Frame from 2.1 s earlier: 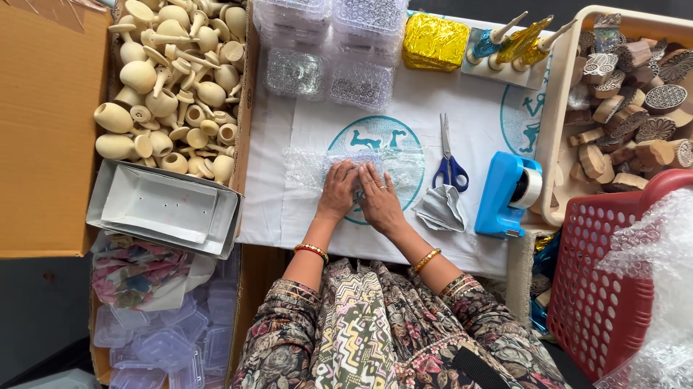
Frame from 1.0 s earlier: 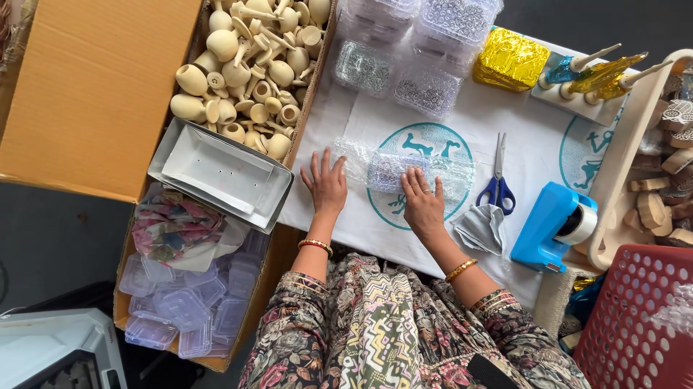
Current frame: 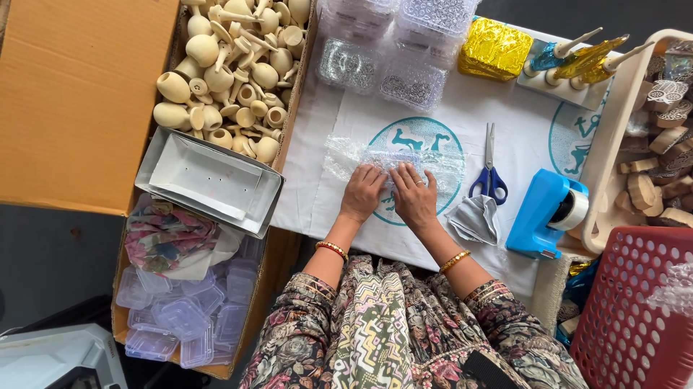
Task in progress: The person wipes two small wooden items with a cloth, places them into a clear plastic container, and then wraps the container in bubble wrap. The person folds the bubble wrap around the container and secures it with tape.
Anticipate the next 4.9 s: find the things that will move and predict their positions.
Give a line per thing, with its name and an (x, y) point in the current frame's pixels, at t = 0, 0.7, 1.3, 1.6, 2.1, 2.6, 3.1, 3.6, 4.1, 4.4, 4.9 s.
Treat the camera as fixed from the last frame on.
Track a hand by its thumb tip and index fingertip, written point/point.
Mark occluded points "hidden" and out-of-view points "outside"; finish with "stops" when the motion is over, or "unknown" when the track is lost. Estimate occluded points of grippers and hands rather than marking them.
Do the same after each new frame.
left hand: (385, 187)/(385, 174) (354, 163)/(351, 142) (344, 150)/(328, 123) (337, 149)/(337, 144) (355, 167)/(349, 165) (355, 167)/(346, 167) (354, 160)/(349, 165) (348, 161)/(343, 149) (357, 165)/(357, 148) (364, 174)/(365, 148) (347, 165)/(351, 145)
right hand: (395, 189)/(392, 167) (364, 179)/(376, 158) (376, 171)/(374, 162) (383, 175)/(361, 157) (378, 172)/(361, 158) (376, 172)/(361, 159) (374, 176)/(358, 161) (375, 178)/(359, 160) (374, 173)/(381, 148) (364, 161)/(377, 157) (372, 166)/(376, 169)

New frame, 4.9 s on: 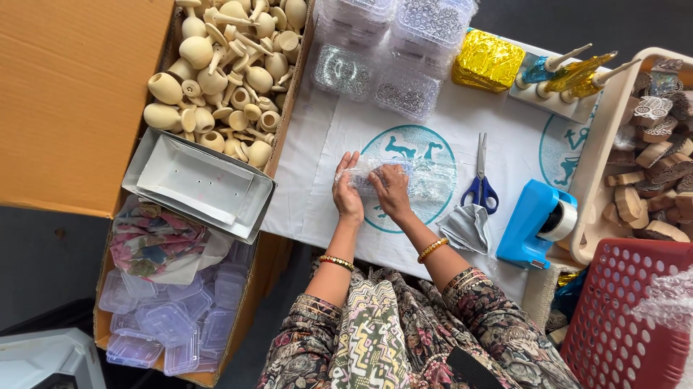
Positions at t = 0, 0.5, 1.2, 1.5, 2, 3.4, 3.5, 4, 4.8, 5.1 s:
bubble wrap sheet: (396, 178) (399, 178) (405, 178) stops
left hand: (345, 173)/(349, 153) (354, 165)/(358, 162) (382, 175)/(376, 151) (383, 176)/(376, 151) (384, 177)/(369, 152) (392, 194)/(425, 172) (396, 194)/(425, 171) (420, 189)/(426, 173) (419, 192)/(425, 190) (417, 193)/(422, 191)
right hand: (370, 175)/(374, 178) (371, 176)/(372, 181) (373, 184)/(373, 182) (390, 191)/(382, 184) (403, 207)/(384, 181) (427, 207)/(428, 193) (429, 199)/(434, 184) (432, 181)/(448, 174) (460, 173)/(457, 152) (432, 179)/(468, 156)

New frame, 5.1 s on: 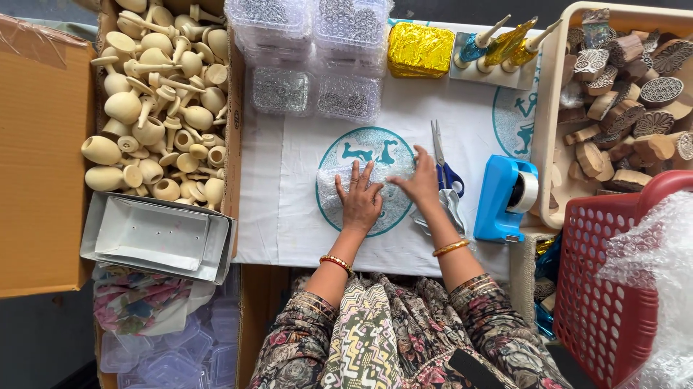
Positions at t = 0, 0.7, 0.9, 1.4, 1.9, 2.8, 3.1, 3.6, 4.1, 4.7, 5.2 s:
bubble wrap sheet: (363, 179) (356, 183) (348, 184) (345, 185) (350, 180) (347, 172) (347, 172) stops
left hand: (377, 194)/(382, 190) (371, 200)/(357, 158) (360, 196)/(347, 155) (336, 193)/(316, 181) (343, 173)/(345, 151) (354, 193)/(339, 185) (352, 199)/(335, 193) (354, 197)/(341, 191) (350, 186)/(346, 188) (350, 185)/(349, 159) (351, 184)/(353, 165)
right hand: (388, 177)/(417, 147) (371, 185)/(378, 183) (362, 189)/(365, 181) (359, 191)/(349, 180) (357, 192)/(358, 180) (358, 193)/(347, 167) (359, 193)/(348, 167) (358, 195)/(348, 169) (357, 196)/(347, 169) (360, 187)/(356, 163) (356, 179)/(354, 163)

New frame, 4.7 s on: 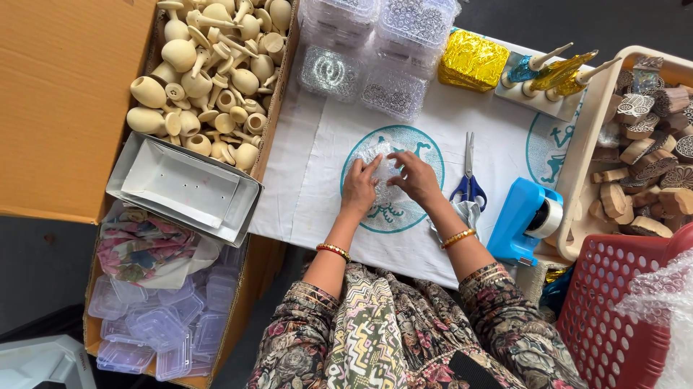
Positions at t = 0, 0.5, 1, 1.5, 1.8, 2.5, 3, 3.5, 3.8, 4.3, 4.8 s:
right hand: (387, 184)/(388, 160) (385, 176)/(386, 159) (382, 173)/(387, 163) (381, 172)/(385, 167) (379, 171)/(382, 165) (383, 164)/(384, 167) (410, 125)/(409, 129) (381, 169)/(387, 167) (385, 180)/(391, 176) (407, 164)/(402, 168) (385, 171)/(389, 170)

